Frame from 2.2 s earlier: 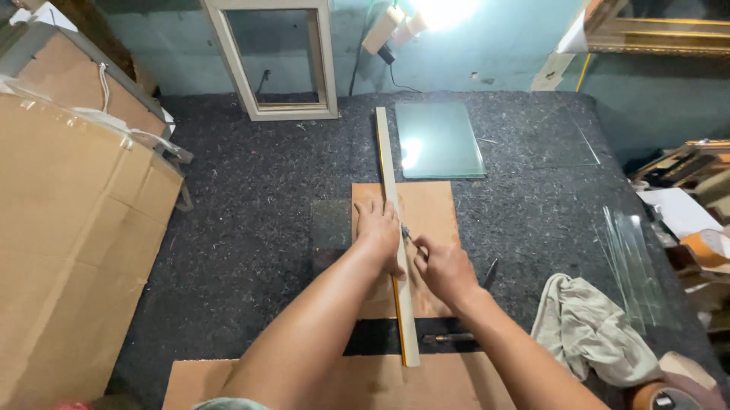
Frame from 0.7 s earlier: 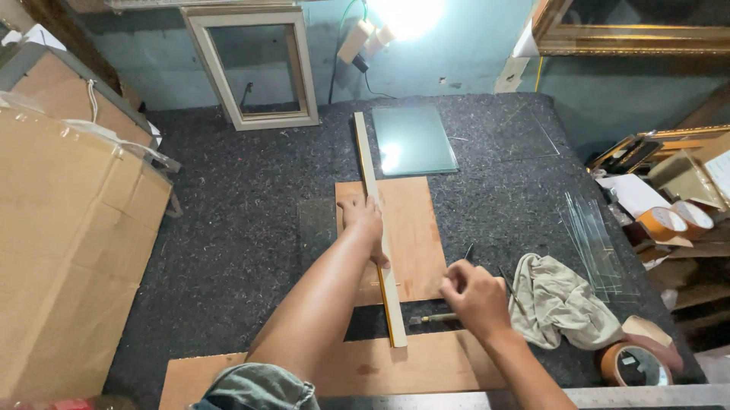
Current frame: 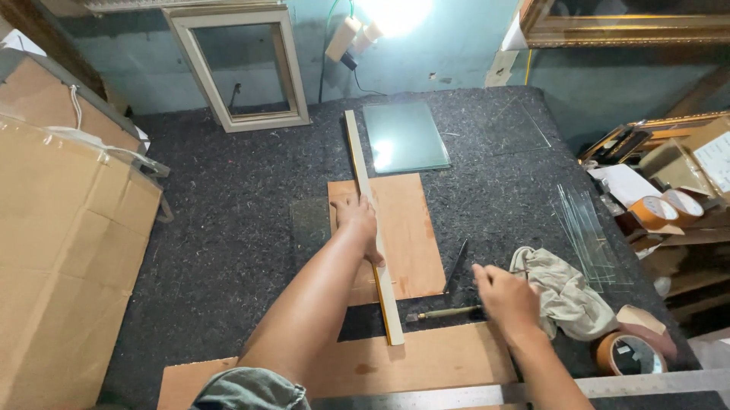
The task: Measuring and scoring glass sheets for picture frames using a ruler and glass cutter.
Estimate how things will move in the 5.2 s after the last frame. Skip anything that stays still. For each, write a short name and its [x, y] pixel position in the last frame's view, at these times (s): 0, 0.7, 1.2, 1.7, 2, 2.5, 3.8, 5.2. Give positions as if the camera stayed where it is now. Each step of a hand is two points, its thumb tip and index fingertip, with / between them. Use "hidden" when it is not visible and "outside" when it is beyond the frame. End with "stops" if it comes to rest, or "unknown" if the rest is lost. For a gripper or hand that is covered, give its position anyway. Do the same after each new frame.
brass-handled glass cutter: [444, 313] [444, 313] [440, 315] [435, 293] [433, 288] [426, 275] [380, 185] [392, 240]
left hand: [386, 268]/[370, 207] [384, 267]/[369, 203] [383, 268]/[369, 204] [384, 266]/[369, 203] [384, 265]/[369, 202] [385, 266]/[370, 201] [360, 216]/[368, 198] [365, 223]/[368, 201]
right hand: [475, 268]/[481, 291] [473, 278]/[478, 297] [440, 319]/[439, 312] [439, 289]/[427, 291] [434, 285]/[421, 271] [430, 277]/[420, 264] [375, 180]/[382, 181] [394, 245]/[393, 244]

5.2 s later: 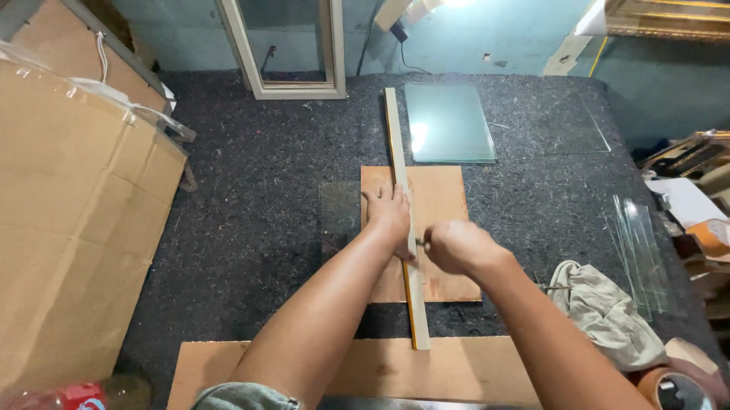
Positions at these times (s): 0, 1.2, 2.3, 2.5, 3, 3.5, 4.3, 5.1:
long wooden straightedge with yellow edge: [405, 214] [405, 214] [405, 214] [405, 214] [405, 214] [405, 214] [405, 214] [383, 256]
brass-handled glass cutter: [427, 243] [419, 184] [415, 179] [414, 179] [414, 178] [414, 179] [456, 325] [444, 338]
left hand: [404, 225]/[408, 199] [401, 230]/[407, 195] [400, 225]/[406, 199] [402, 224]/[406, 199] [401, 221]/[406, 199] [401, 219]/[408, 198] [417, 273]/[405, 201] [350, 341]/[348, 326]
right hand: [430, 249]/[427, 247] [419, 182]/[415, 183] [409, 174]/[419, 175] [413, 174]/[421, 172] [411, 170]/[419, 172] [417, 172]/[422, 174] [464, 337]/[451, 325] [437, 387]/[441, 344]

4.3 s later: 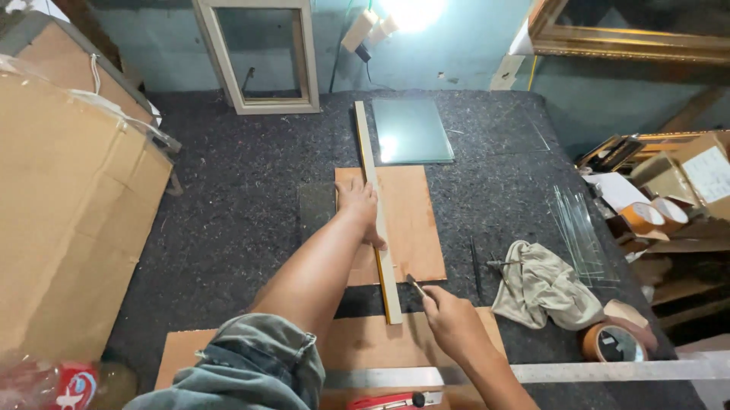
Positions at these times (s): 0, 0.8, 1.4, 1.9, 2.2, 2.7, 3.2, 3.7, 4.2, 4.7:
long wooden straightedge with yellow edge: [375, 210] [358, 238] [335, 306] [346, 316] stops
brass-handled glass cutter: [423, 294] [413, 301] [456, 320] [451, 311] [451, 302] stops
clear glass sheet: [343, 223] [343, 223] [343, 223] [343, 223] [340, 224] [343, 214] [355, 223] [364, 228] stops
left hand: [387, 251]/[374, 190] [328, 307]/[325, 296] [365, 296]/[359, 282] [359, 303]/[354, 304] [305, 258]/[282, 263] [315, 246]/[312, 244] [315, 259]/[314, 255] [322, 266]/[322, 262] stops
right hand: [428, 297]/[418, 293] [407, 345]/[410, 309] [481, 356]/[454, 329] [457, 323]/[450, 313] [442, 306]/[438, 304] [430, 278]/[424, 284] [426, 254]/[414, 261] [419, 272]/[420, 272] [427, 225]/[421, 232] [422, 226]/[421, 225]

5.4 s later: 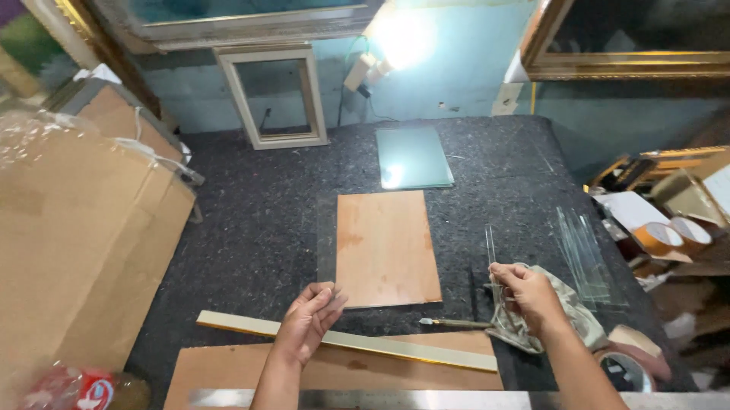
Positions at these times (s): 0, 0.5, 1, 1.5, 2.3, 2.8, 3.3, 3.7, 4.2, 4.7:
long wooden straightedge with yellow edge: [346, 341] [346, 341] [346, 341] [346, 341] [346, 341] [346, 341] [346, 341] [346, 341] [346, 341] [342, 320]
clear glass sheet: [371, 248] [435, 258] [435, 257] [454, 244] [404, 278] [376, 269] [358, 247] [345, 245] [345, 251] [334, 256]
narrow glass offcut strip: [494, 269] [615, 261] [621, 250] hidden hidden hidden hidden hidden hidden hidden
left hand: [327, 292]/[326, 290] [403, 288]/[402, 285] [412, 288]/[408, 285] [434, 282]/[435, 281] [359, 300]/[389, 310] [363, 298]/[364, 290] [327, 266]/[336, 259] [316, 262]/[317, 253] [300, 262]/[287, 255] [305, 284]/[308, 302]
right hand: [494, 266]/[491, 273] [620, 281]/[622, 276] [628, 262]/[623, 257] [610, 214]/[519, 226] [473, 318]/[462, 301] [433, 304]/[422, 289] [403, 288]/[401, 280] [387, 284]/[379, 281] [421, 324]/[439, 334] [450, 369]/[447, 354]

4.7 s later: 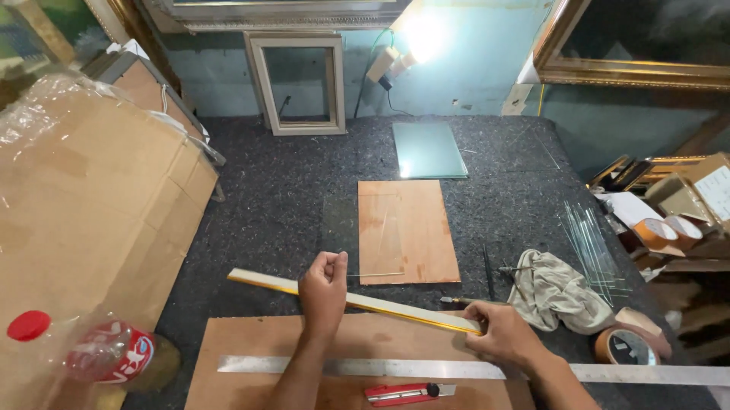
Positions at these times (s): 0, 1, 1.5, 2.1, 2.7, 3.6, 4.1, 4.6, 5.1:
long wooden straightedge with yellow edge: [357, 302] [392, 230] [390, 237] [389, 240] [390, 243] stops
brass-handled glass cutter: [468, 302] [468, 302] [468, 302] [468, 302] [468, 302] [429, 270] [418, 259] [402, 188] [420, 278]
left hand: [342, 254]/[344, 272] [394, 243]/[387, 217] [395, 240]/[390, 208] [396, 242]/[388, 210] [398, 248]/[389, 210] [401, 261]/[391, 215] [400, 258]/[391, 211] stops
right hand: [472, 340]/[469, 328] [393, 308]/[408, 280] [389, 311]/[406, 274] [389, 311]/[404, 278] [400, 304]/[402, 279] [438, 276]/[431, 272] [415, 261]/[415, 265] [405, 188]/[404, 193] [423, 281]/[421, 289]

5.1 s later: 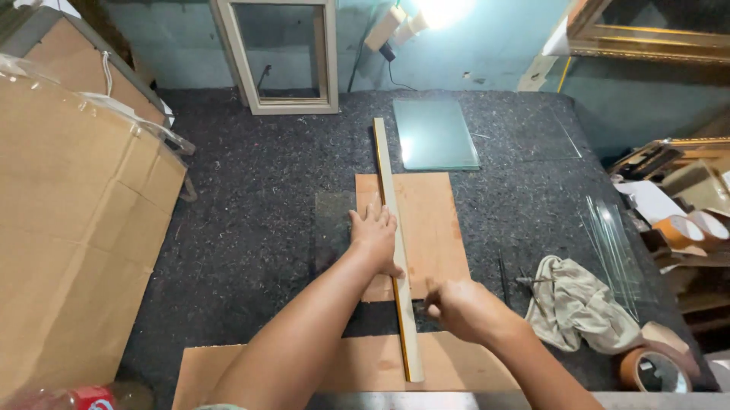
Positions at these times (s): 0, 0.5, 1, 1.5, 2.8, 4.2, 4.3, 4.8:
long wooden straightedge with yellow edge: [396, 244] [396, 244] [396, 244] [396, 244] [396, 244] [525, 269] [533, 270] [533, 270]
brass-handled glass cutter: [429, 303] [427, 281] [403, 184] [405, 186] [427, 307] [532, 339] [536, 355] [544, 384]
clear glass sheet: [360, 236] [360, 236] [360, 236] [360, 236] [360, 236] [378, 250] [388, 256] [404, 266]
left hand: [405, 278]/[393, 215] [406, 277]/[394, 218] [405, 275]/[393, 216] [403, 276]/[391, 216] [404, 282]/[394, 224] [347, 288]/[345, 276] [358, 297]/[357, 285] [371, 305]/[369, 293]
right hand: [434, 309]/[431, 317] [429, 282]/[423, 283] [403, 188]/[403, 193] [403, 187]/[407, 193] [425, 310]/[420, 311] [519, 334]/[544, 320] [513, 315]/[514, 309] [471, 305]/[476, 313]

